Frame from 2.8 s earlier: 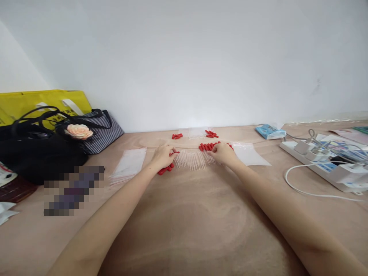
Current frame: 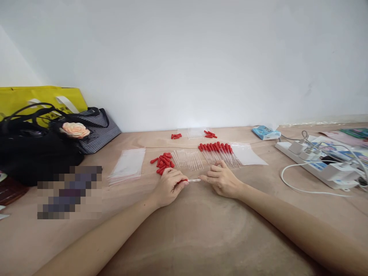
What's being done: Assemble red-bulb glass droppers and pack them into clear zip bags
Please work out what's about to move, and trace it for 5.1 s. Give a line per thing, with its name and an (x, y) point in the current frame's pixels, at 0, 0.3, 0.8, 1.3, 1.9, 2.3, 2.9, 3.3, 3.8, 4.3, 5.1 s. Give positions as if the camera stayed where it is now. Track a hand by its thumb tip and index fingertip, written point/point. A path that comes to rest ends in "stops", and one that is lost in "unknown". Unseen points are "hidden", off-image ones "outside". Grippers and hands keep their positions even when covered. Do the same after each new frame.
red rubber bulb: (185, 181) (185, 185) (185, 184) (187, 181) (194, 160) (208, 148) hidden hidden hidden hidden hidden
clear glass dropper tube: (195, 180) (197, 182) (196, 183) (198, 181) (205, 167) (213, 154) hidden hidden hidden hidden hidden
red rubber bulb: (154, 161) (154, 161) (154, 161) (154, 161) (154, 161) (154, 161) (156, 158) (154, 158) (188, 174) (187, 175) (187, 178)
clear glass dropper tube: hidden hidden hidden hidden hidden hidden (200, 161) (198, 159) (202, 168) (198, 174) (198, 179)
left hand: (188, 181)/(188, 185) (190, 185)/(189, 188) (191, 185)/(190, 186) (187, 182)/(188, 185) (186, 179)/(184, 169) (185, 180)/(186, 178) (155, 159)/(156, 158) (153, 159)/(152, 159) (186, 175)/(190, 173) (190, 177)/(189, 177) (191, 179)/(192, 182)
right hand: (210, 180)/(198, 180) (207, 181)/(202, 184) (202, 182)/(200, 188) (205, 180)/(203, 185) (210, 170)/(209, 174) (212, 153)/(213, 155) (200, 158)/(204, 161) (199, 158)/(203, 161) (208, 172)/(205, 172) (206, 178)/(204, 178) (208, 179)/(202, 180)

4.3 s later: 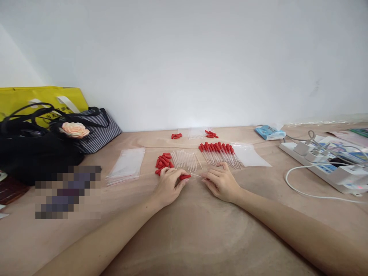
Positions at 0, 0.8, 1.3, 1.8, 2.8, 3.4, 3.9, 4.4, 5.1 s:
red rubber bulb: (185, 176) (186, 180) (186, 184) (187, 186) (200, 147) stops
clear glass dropper tube: (197, 176) (196, 181) (197, 183) (197, 186) (204, 155) hidden hidden (204, 159) (204, 159)
red rubber bulb: hidden hidden hidden hidden hidden (160, 168) (158, 170) (182, 184) (183, 181)
clear glass dropper tube: hidden hidden hidden hidden hidden hidden (195, 161) (198, 180) (196, 181)
left hand: (188, 179)/(188, 178) (190, 181)/(190, 184) (191, 185)/(191, 187) (192, 187)/(192, 190) (169, 168)/(167, 165) (169, 170)/(165, 166) (162, 169)/(161, 168) (181, 185)/(182, 185) (185, 182)/(185, 182)
right hand: (205, 180)/(203, 180) (207, 181)/(201, 182) (206, 184)/(201, 185) (203, 185)/(200, 188) (204, 155)/(203, 153) (199, 157)/(201, 160) (198, 160)/(198, 162) (206, 184)/(209, 184) (203, 180)/(206, 181)

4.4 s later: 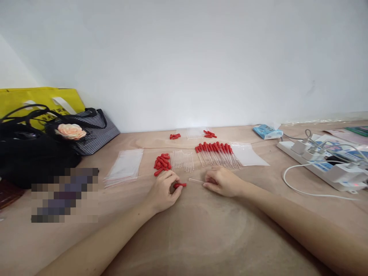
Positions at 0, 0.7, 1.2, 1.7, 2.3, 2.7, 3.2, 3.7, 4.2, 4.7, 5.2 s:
red rubber bulb: (181, 185) (182, 182) (187, 178) (186, 180) (186, 187) (187, 191) (184, 186) (201, 147) hidden hidden hidden
clear glass dropper tube: (197, 181) (195, 181) (197, 178) (196, 180) (196, 187) (195, 189) (196, 185) (206, 155) hidden hidden hidden
red rubber bulb: (158, 172) (158, 172) (158, 172) (158, 172) (158, 172) (158, 172) (158, 172) (157, 172) (157, 172) (180, 183) (179, 181)
left hand: (179, 186)/(181, 186) (184, 183)/(184, 183) (188, 181)/(192, 181) (188, 182)/(191, 183) (192, 189)/(191, 191) (193, 192)/(191, 194) (192, 188)/(191, 190) (167, 171)/(164, 166) (159, 172)/(160, 170) (179, 183)/(182, 183) (181, 182)/(183, 183)
right hand: (205, 185)/(208, 184) (202, 180)/(205, 182) (203, 179)/(204, 182) (202, 181)/(203, 185) (202, 187)/(202, 191) (199, 188)/(201, 195) (201, 187)/(199, 187) (205, 157)/(205, 154) (202, 155)/(202, 155) (192, 159)/(195, 160) (195, 155)/(196, 158)

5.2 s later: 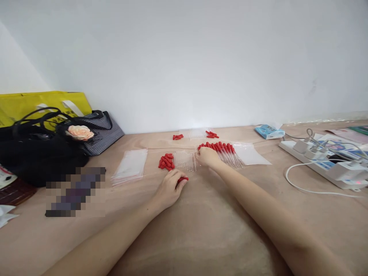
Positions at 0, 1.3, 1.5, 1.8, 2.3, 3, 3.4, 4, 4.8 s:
red rubber bulb: (184, 179) (189, 182) (191, 182) (191, 183) (190, 186) (190, 187) (190, 184) (207, 145) hidden
clear glass dropper tube: (195, 160) (198, 183) (198, 182) (199, 183) (198, 186) (197, 187) (198, 185) hidden hidden
left hand: (185, 180)/(187, 181) (192, 183)/(193, 185) (193, 184)/(194, 187) (193, 184)/(195, 187) (194, 188)/(195, 190) (194, 189)/(195, 191) (193, 185)/(194, 187) (184, 180)/(182, 180) (172, 167)/(168, 165)
right hand: (198, 154)/(200, 157) (205, 182)/(205, 186) (205, 183)/(204, 186) (206, 182)/(205, 186) (205, 185)/(205, 188) (199, 187)/(200, 192) (200, 188)/(201, 191) (205, 150)/(208, 157) (192, 158)/(197, 159)

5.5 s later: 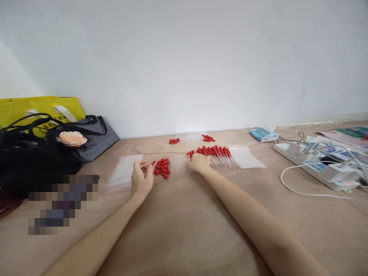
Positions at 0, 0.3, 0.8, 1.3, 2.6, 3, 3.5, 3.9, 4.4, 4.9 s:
red rubber bulb: (153, 163) (180, 178) (188, 190) (188, 183) (189, 195) (189, 196) (191, 181) (198, 150) hidden hidden
clear glass dropper tube: (188, 163) (201, 160) (206, 180) (199, 184) (199, 193) (197, 194) (202, 184) (203, 157) hidden hidden
left hand: (153, 166)/(149, 163) (175, 180)/(177, 172) (191, 193)/(192, 185) (189, 186)/(192, 185) (195, 196)/(195, 199) (196, 197)/(195, 200) (186, 186)/(186, 177) (169, 173)/(162, 167) (170, 176)/(164, 172) (165, 180)/(165, 175)
right hand: (189, 160)/(192, 163) (201, 160)/(201, 165) (212, 182)/(209, 182) (207, 186)/(203, 187) (205, 194)/(203, 196) (201, 194)/(200, 197) (207, 186)/(203, 186) (203, 158)/(202, 156) (194, 159)/(196, 161) (192, 166)/(194, 168)

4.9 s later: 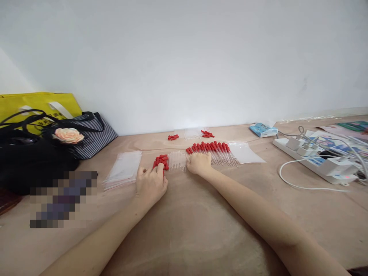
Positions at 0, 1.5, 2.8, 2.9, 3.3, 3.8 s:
red rubber bulb: (158, 165) (187, 180) (185, 189) (185, 185) (185, 175) (198, 143)
clear glass dropper tube: (186, 163) (196, 180) (194, 189) (193, 184) (196, 179) (202, 150)
left hand: (163, 176)/(163, 171) (187, 183)/(190, 183) (191, 190)/(190, 193) (190, 187)/(190, 189) (182, 178)/(181, 169) (163, 169)/(161, 164)
right hand: (190, 162)/(192, 164) (201, 180)/(204, 182) (196, 187)/(199, 192) (195, 186)/(198, 189) (202, 180)/(202, 182) (203, 151)/(203, 151)

